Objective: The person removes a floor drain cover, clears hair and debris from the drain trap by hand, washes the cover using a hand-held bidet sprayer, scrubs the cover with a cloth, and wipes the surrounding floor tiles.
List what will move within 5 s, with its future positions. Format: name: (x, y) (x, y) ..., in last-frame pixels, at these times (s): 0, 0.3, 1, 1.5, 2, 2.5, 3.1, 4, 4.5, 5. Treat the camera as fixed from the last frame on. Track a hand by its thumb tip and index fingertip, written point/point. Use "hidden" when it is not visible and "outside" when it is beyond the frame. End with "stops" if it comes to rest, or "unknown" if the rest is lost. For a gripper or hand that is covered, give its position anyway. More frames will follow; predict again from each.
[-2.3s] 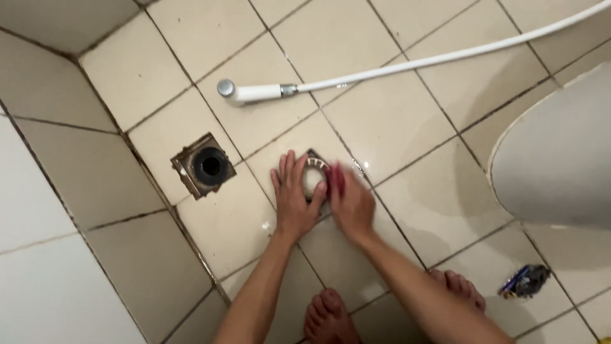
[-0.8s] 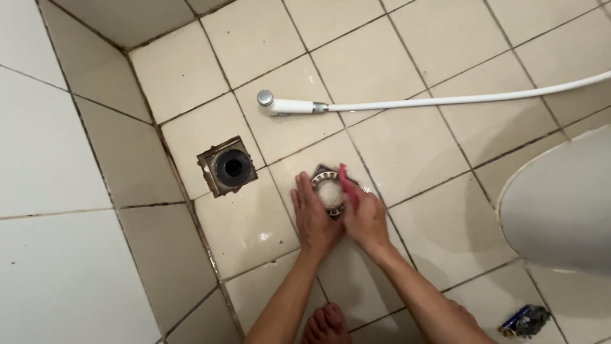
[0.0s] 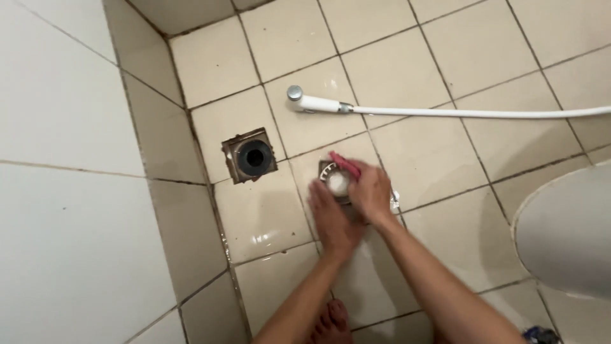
square white drain cover: (337, 182) (339, 182) (339, 177) (346, 174) (344, 175) (351, 169) (332, 196) (340, 186) (324, 188) (320, 194)
red scrubbing cloth: (347, 165) (338, 162) (350, 160) (338, 177) (349, 190) (372, 173) (340, 212) (357, 215) (344, 201) (336, 203)
left hand: (369, 210)/(322, 180) (353, 199)/(319, 166) (352, 197)/(318, 164) (350, 204)/(324, 177) (358, 205)/(328, 169) (333, 182)/(310, 165) (331, 165)/(324, 163) (327, 190)/(332, 158) (303, 189)/(319, 162) (289, 178)/(313, 164)
right hand: (353, 173)/(349, 161) (351, 166)/(336, 156) (355, 163)/(346, 153) (329, 185)/(335, 183) (354, 200)/(351, 191) (358, 188)/(356, 183) (348, 222)/(336, 214) (343, 197)/(341, 208) (334, 207)/(334, 204) (335, 196)/(335, 200)

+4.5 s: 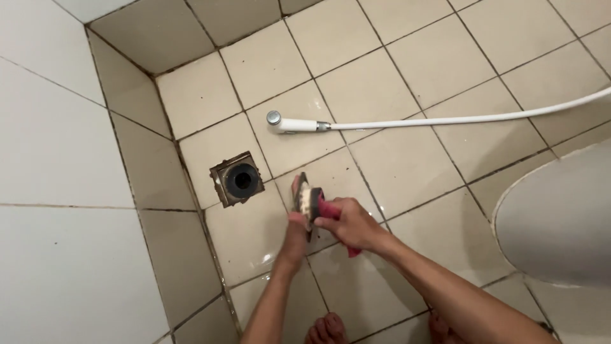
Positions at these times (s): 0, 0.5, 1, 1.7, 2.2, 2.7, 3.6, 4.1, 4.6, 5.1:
square white drain cover: (307, 204) (304, 210) (286, 208) (283, 199) (263, 201) (257, 167) (261, 166) (276, 160) (264, 173) (269, 175)
red scrubbing cloth: (334, 215) (327, 218) (367, 201) (487, 209) stops
white bidet sprayer with hose: (295, 124) (295, 124) (295, 124) (295, 124) (297, 139) (302, 162) (313, 224) (311, 237) (324, 203) (328, 196)
left hand: (286, 206)/(302, 180) (273, 198)/(297, 182) (267, 204)/(273, 176) (234, 192)/(280, 167) (246, 184)/(229, 189) (286, 158)/(226, 167) (286, 158)/(226, 165) (262, 150)/(249, 178) (295, 179)/(240, 162) (298, 182)/(242, 164)
right hand: (319, 221)/(319, 218) (317, 210)/(318, 214) (363, 185)/(355, 181) (396, 154)/(396, 136) (282, 152)/(295, 124) (467, 67)/(498, 65) (297, 245)/(314, 245) (301, 242)/(316, 243) (305, 222)/(317, 221) (314, 212)/(327, 214)

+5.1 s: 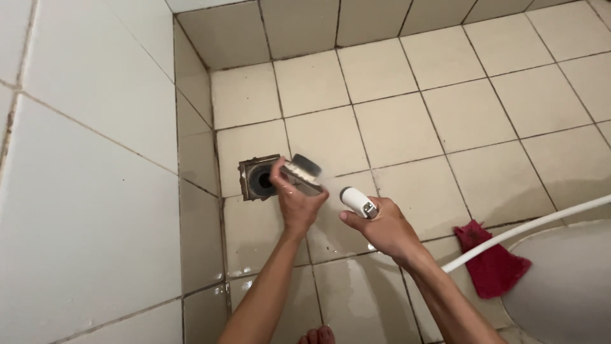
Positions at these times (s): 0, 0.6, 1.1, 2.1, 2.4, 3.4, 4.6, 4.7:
square white drain cover: (303, 175) (313, 179) (323, 181) (314, 173) (307, 169) (296, 157) (366, 175) (366, 162)
white bidet sprayer with hose: (358, 202) (368, 174) (355, 164) (360, 148) (427, 122) (354, 202) outside outside
left hand: (327, 188)/(281, 159) (336, 192)/(298, 166) (346, 195)/(310, 167) (336, 182)/(289, 158) (317, 163)/(279, 156) (318, 158)/(269, 155) (374, 183)/(389, 146) (371, 170)/(390, 138)
right hand: (343, 213)/(352, 219) (347, 188)/(357, 195) (338, 173)/(345, 178) (347, 154)/(357, 164) (399, 136)/(411, 147) (340, 213)/(348, 209) outside (531, 209)/(533, 218)

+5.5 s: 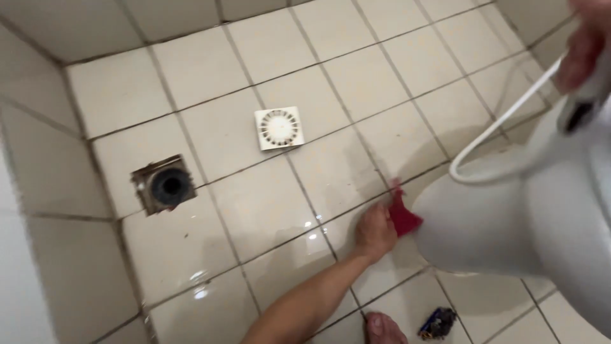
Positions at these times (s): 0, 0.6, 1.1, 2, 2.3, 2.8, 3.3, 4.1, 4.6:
red scrubbing cloth: (402, 214) (255, 247) (248, 256) (259, 250) (255, 252) (237, 232) (215, 227) (203, 214) (215, 219)
white bidet sprayer with hose: (587, 96) (340, 292) (345, 288) (336, 280) (340, 262) (334, 277) (333, 284) (339, 275) (343, 253)
left hand: (385, 222)/(382, 212) (257, 246)/(248, 226) (239, 253)/(236, 223) (229, 240)/(250, 221) (213, 237)/(254, 218) (201, 226)/(229, 207) (200, 219)/(204, 204) (186, 209)/(188, 194) (203, 213)/(204, 196)
right hand: (441, 199)/(451, 199) (321, 314)/(338, 301) (323, 308)/(337, 301) (314, 292)/(328, 281) (313, 289)/(326, 280) (308, 298)/(323, 292) (311, 298)/(329, 298) (318, 296)/(327, 289) (317, 282)/(324, 272)

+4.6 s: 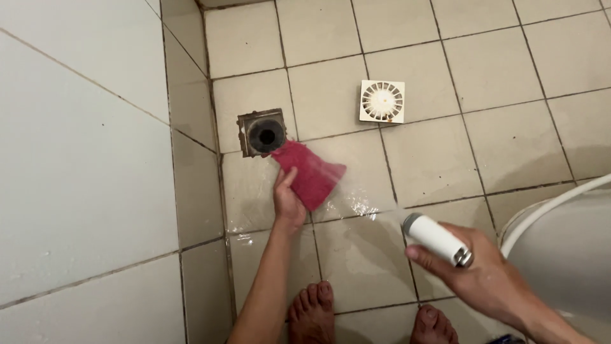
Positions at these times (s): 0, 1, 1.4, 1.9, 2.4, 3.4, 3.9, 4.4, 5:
red scrubbing cloth: (309, 174) (337, 168) (348, 189) (329, 191) (334, 185) (342, 188) (335, 192) (320, 188) (294, 178)
white bidet sprayer with hose: (436, 240) (476, 233) (432, 262) (432, 267) (428, 253) (453, 228) (424, 261) hidden hidden
left hand: (294, 167)/(295, 153) (333, 186)/(335, 163) (340, 191)/(335, 173) (334, 178)/(333, 171) (320, 179)/(325, 166) (331, 187)/(337, 170) (326, 177)/(326, 170) (340, 180)/(328, 169) (313, 172)/(313, 162)
right hand: (402, 259)/(408, 253) (442, 250)/(458, 248) (405, 271)/(420, 273) (406, 277)/(419, 278) (406, 258)/(412, 254) (414, 247)/(426, 250) (403, 267)/(408, 260) (426, 313)/(427, 310) (433, 299)/(434, 302)

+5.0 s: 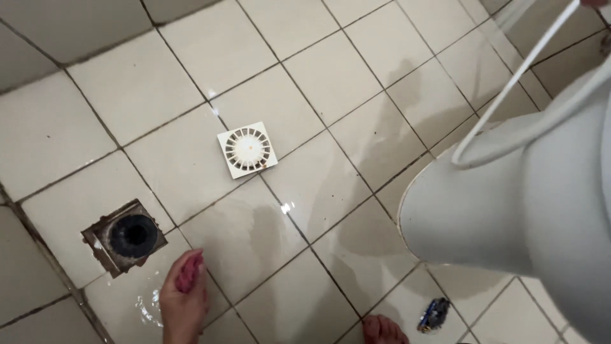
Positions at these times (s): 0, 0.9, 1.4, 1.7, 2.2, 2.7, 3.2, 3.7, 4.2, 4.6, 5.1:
red scrubbing cloth: (189, 272) outside outside outside outside (333, 275) stops
white bidet sprayer with hose: hidden (425, 112) outside outside outside outside (443, 309) (496, 234) (533, 64) (515, 90) (450, 121)
left hand: (204, 268)/(201, 254) outside outside outside outside outside outside outside outside outside outside/(329, 337)
right hand: (372, 309)/(374, 314) (389, 111)/(408, 120) outside outside outside outside (423, 342)/(421, 324) (466, 244)/(476, 267) (490, 83)/(508, 96) (467, 117)/(484, 127) (414, 134)/(427, 149)

